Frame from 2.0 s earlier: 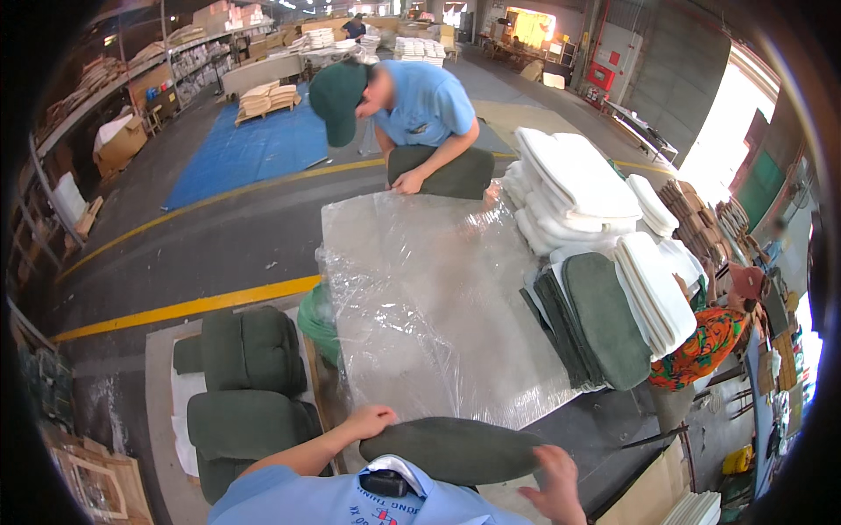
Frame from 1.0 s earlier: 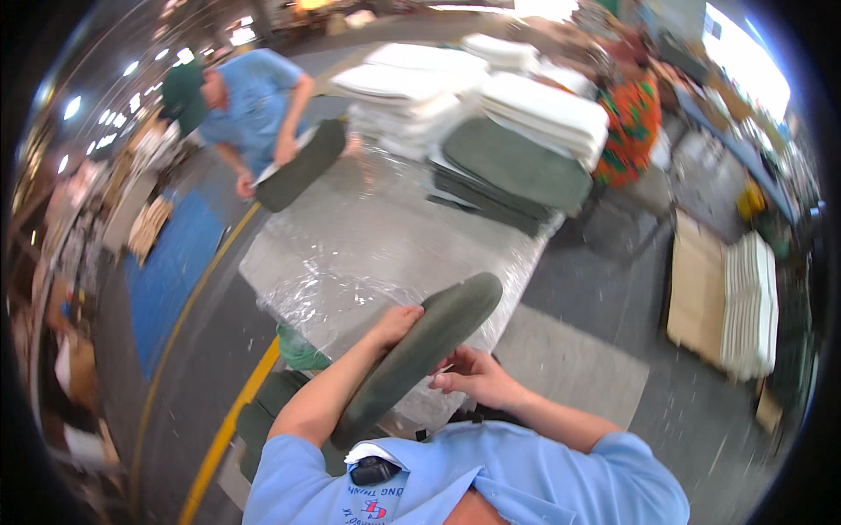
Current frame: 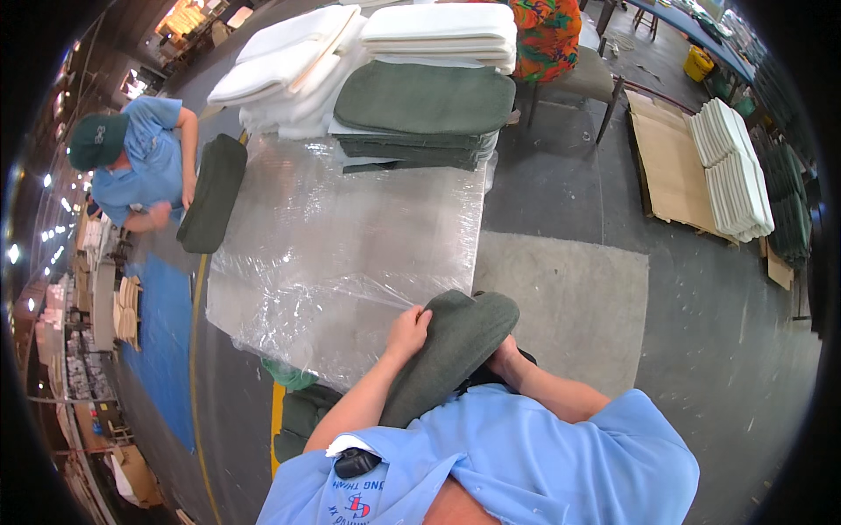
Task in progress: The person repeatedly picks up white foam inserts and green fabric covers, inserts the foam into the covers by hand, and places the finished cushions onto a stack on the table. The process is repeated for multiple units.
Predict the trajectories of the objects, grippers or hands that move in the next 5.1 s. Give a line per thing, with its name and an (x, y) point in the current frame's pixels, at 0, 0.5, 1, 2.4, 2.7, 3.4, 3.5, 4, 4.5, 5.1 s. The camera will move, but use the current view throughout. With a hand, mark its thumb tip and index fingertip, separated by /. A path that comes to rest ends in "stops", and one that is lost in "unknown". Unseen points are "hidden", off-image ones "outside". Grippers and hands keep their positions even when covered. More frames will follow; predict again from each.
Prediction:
green padded cushion: (447, 352) (456, 351) (465, 363) (423, 376) (412, 378) (403, 377) (404, 374) (411, 370) (418, 364) (382, 407)
left hand: (430, 308)/(426, 316) (458, 281)/(447, 292) (465, 284)/(455, 295) (396, 385)/(403, 376) (357, 395)/(372, 389) (342, 414)/(367, 404) (340, 414)/(365, 403) (336, 417)/(361, 406) (334, 414)/(355, 401) (328, 406)/(350, 388)
right hand: (484, 317)/(471, 318) (462, 304)/(451, 304) (462, 309)/(453, 311) (464, 316)/(467, 314) (468, 283)/(467, 292) (502, 241)/(486, 277) (501, 240)/(484, 276) (499, 240)/(487, 279) (482, 248)/(473, 281) (442, 376)/(400, 353)

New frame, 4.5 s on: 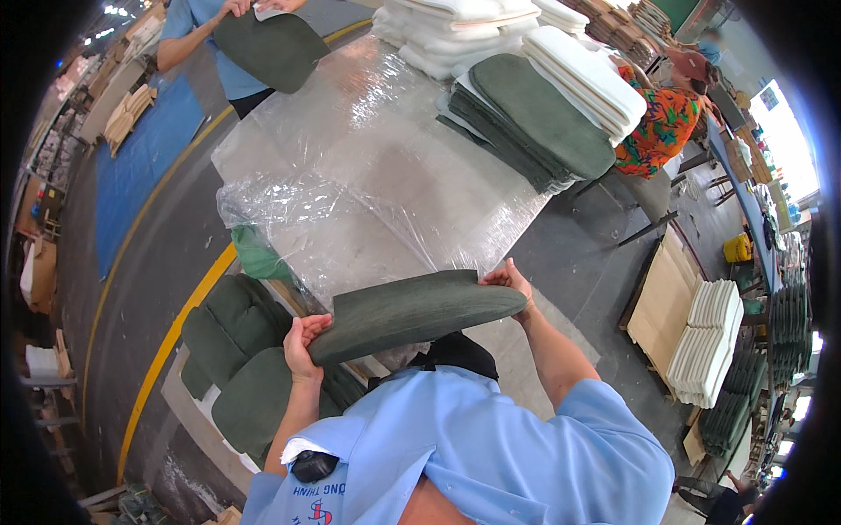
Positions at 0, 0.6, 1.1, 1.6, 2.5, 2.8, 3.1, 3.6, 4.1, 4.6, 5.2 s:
green padded cushion: (414, 314) (356, 340) (367, 337) (425, 383) (279, 480) (277, 462) (269, 451) (289, 425) (293, 388) stops
left hand: (293, 316)/(321, 316) (290, 305)/(322, 301) (318, 328)/(327, 315) (427, 383)/(370, 354) (315, 471)/(322, 460) (311, 467)/(325, 463) (300, 478)/(294, 472) (294, 462)/(284, 475) (410, 348)/(405, 342) (462, 295)/(459, 288) (435, 231)/(431, 227)
right hand: (510, 254)/(485, 276) (436, 335)/(413, 292) (433, 311)/(410, 279) (447, 324)/(408, 318) (313, 362)/(311, 354) (355, 355)/(356, 351) (428, 349)/(432, 346) (493, 366)/(496, 365) (568, 324)/(567, 325) (568, 316)/(565, 318) (636, 129)/(635, 132)

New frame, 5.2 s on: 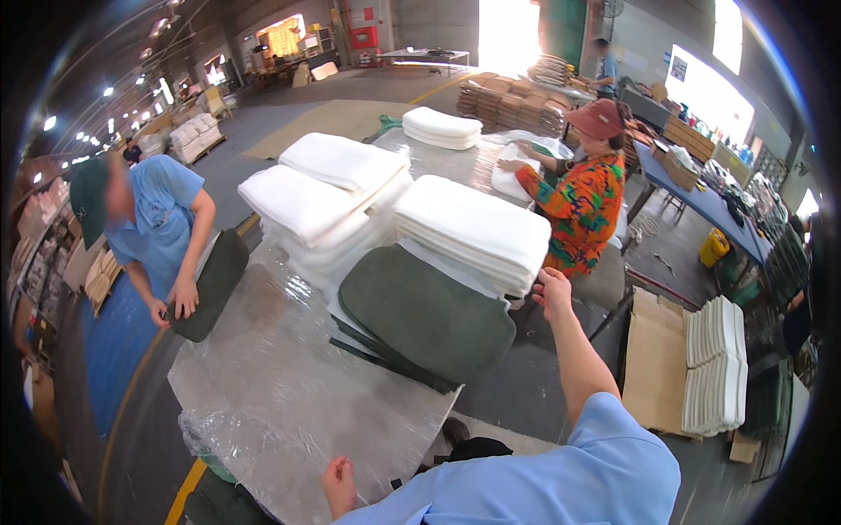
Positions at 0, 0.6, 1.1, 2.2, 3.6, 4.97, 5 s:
white foam insert: (474, 220) (465, 209) (468, 215) (336, 474) stops
left hand: (346, 462)/(344, 456) (368, 454)/(366, 449) (372, 438)/(370, 432) outside/(296, 518) (287, 503)/(293, 502) (329, 499)/(307, 481) (329, 498)/(308, 480)
right hand: (539, 268)/(541, 266) (522, 212)/(522, 224) (531, 234)/(522, 229) (383, 437)/(380, 428) (396, 385)/(388, 401) (386, 338)/(390, 328) (387, 334)/(391, 321)

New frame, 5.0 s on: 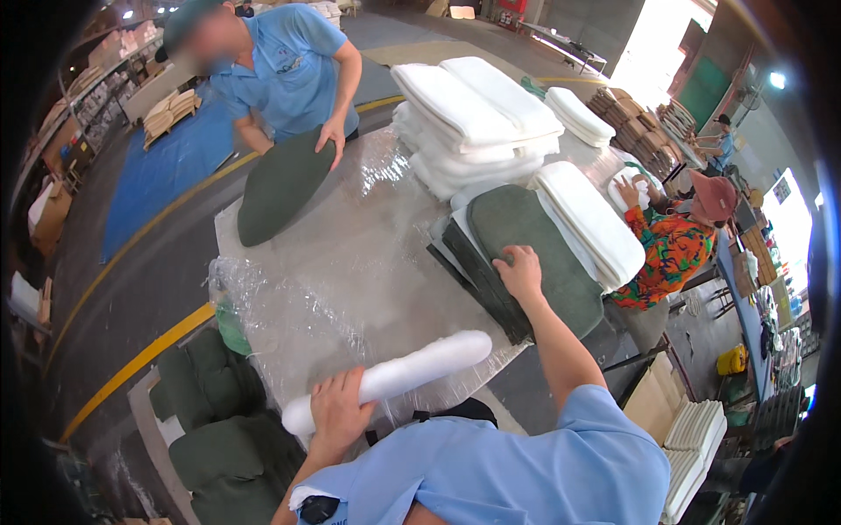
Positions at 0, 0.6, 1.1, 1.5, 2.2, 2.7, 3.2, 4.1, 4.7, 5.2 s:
white foam insert: (390, 378) (392, 379) (380, 386) (380, 388) (384, 405) stops
green fabric cover: (539, 259) (552, 229) (486, 287) (418, 288) (361, 272) (397, 321) (399, 311) (397, 321) (382, 327) (376, 311)
left hand: (374, 400)/(363, 372) (373, 406)/(360, 377) (380, 402)/(369, 375) (378, 401)/(368, 379) (344, 369)/(347, 350) (332, 369)/(334, 352) (349, 375)/(366, 341) (341, 365)/(370, 326) (321, 396)/(356, 353) (336, 339)/(352, 322)
right hand: (499, 259)/(506, 250) (576, 215)/(576, 214) (536, 248)/(540, 235) (461, 242)/(463, 227) (437, 213)/(438, 202) (446, 294)/(437, 282) (447, 283)/(439, 268) (436, 265)/(433, 260) (422, 259)/(418, 259) (372, 224)/(369, 237)

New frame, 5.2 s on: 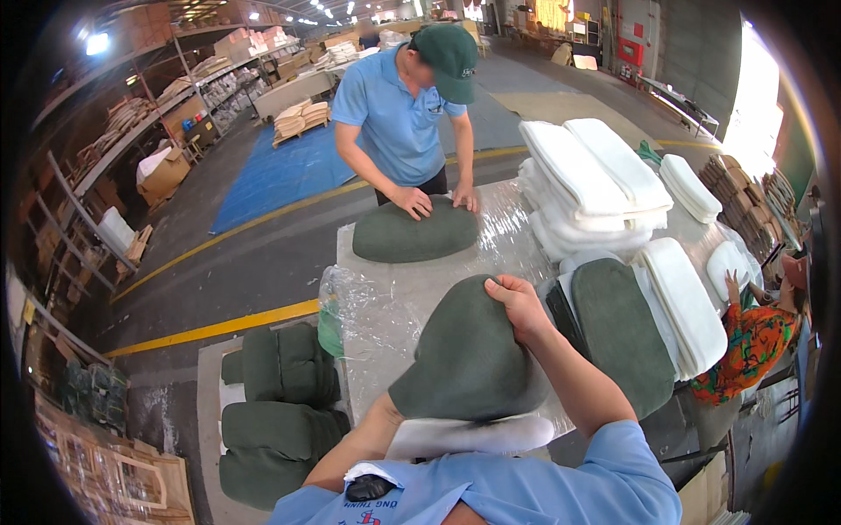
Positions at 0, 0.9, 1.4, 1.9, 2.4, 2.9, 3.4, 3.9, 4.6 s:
green fabric cover: (470, 354) (446, 369) (444, 351) (490, 379) (520, 298) (486, 326) (484, 331) (482, 360) (471, 408)
left hand: (428, 368)/(447, 358) (362, 328)/(415, 329) (374, 339)/(411, 328) (462, 438)/(473, 417) (479, 369)/(493, 344) (456, 366)/(479, 341) (465, 389)/(465, 344) (415, 358)/(447, 350) (409, 417)/(426, 413)
right hand: (487, 278)/(482, 288) (504, 308)/(490, 314) (497, 337)/(495, 327) (507, 320)/(505, 303) (587, 296)/(584, 222) (565, 311)/(551, 284) (538, 334)/(539, 322) (522, 342)/(519, 331) (575, 383)/(560, 376)

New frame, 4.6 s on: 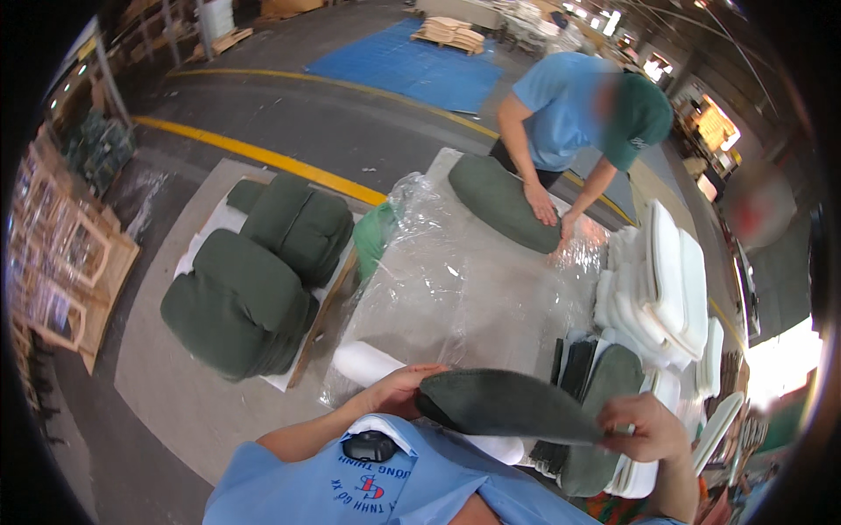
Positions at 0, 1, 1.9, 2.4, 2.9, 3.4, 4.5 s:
green fabric cover: (510, 406) (499, 407) (421, 381) (424, 377) (426, 376) (432, 380) (446, 360)
left hand: (440, 373)/(456, 380) (425, 365)/(437, 370) (340, 362)/(356, 363) (358, 358)/(372, 363) (348, 371)/(348, 332) (349, 369)/(358, 345) (355, 340)/(356, 335)
right hand: (602, 442)/(599, 430) (448, 377)/(442, 383) (358, 338)/(370, 339) (370, 340)/(368, 341) (411, 329)/(410, 321) (516, 422)/(522, 396) (531, 426)/(541, 425)

